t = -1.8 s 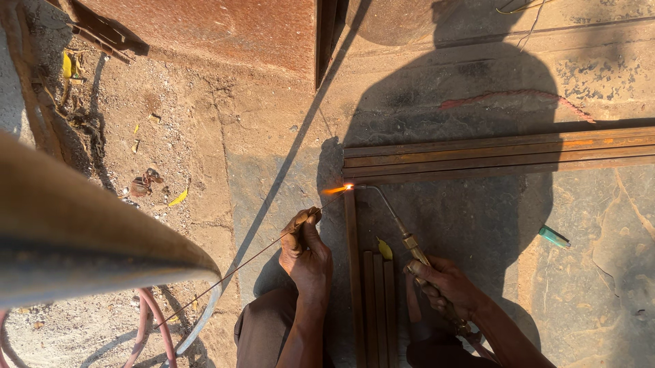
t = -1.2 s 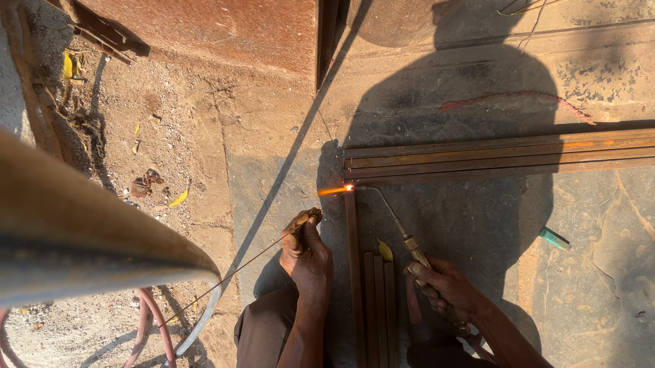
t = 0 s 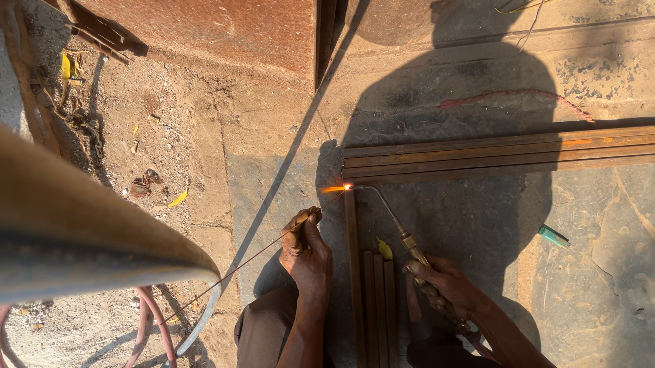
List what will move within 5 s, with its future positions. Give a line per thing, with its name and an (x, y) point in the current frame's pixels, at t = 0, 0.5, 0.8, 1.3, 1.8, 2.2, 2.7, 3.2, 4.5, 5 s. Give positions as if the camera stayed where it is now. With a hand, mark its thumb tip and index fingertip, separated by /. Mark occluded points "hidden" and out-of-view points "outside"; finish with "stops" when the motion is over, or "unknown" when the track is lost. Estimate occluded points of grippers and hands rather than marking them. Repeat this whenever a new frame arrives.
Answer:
brass gas welding torch: (409, 242) (410, 242) (408, 243) (409, 242) (408, 241) (409, 241) (409, 243) (409, 244) (410, 242) (498, 218)
thin metal filler rod: (255, 256) (255, 256) (255, 255) (256, 256) (257, 255) (257, 256) (257, 256) (258, 256) (260, 261) (274, 258)
right hand: (415, 262)/(410, 275) (416, 263)/(410, 275) (413, 262)/(416, 277) (414, 262)/(414, 276) (413, 261)/(412, 275) (413, 262)/(414, 276) (414, 263)/(411, 276) (414, 264)/(412, 276) (416, 261)/(409, 272) (497, 258)/(522, 264)

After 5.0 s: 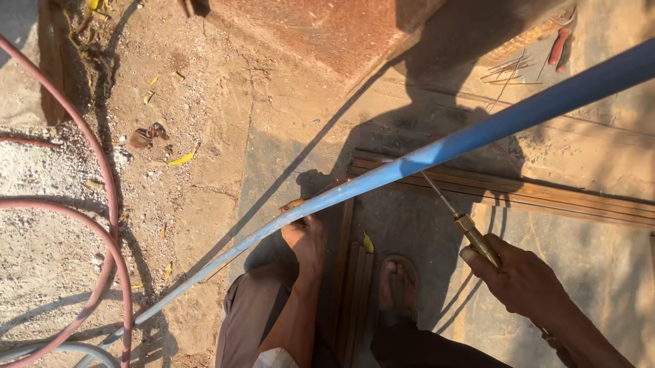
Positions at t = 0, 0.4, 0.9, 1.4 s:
brass gas welding torch: (467, 225) (392, 189) (399, 196) (401, 196)
left hand: (302, 204)/(306, 202) (320, 198)/(320, 198) (328, 199)/(326, 200) (327, 199)/(325, 199)
right hand: (464, 253)/(477, 263) (403, 222)/(426, 227) (407, 223)/(434, 233) (408, 223)/(434, 233)

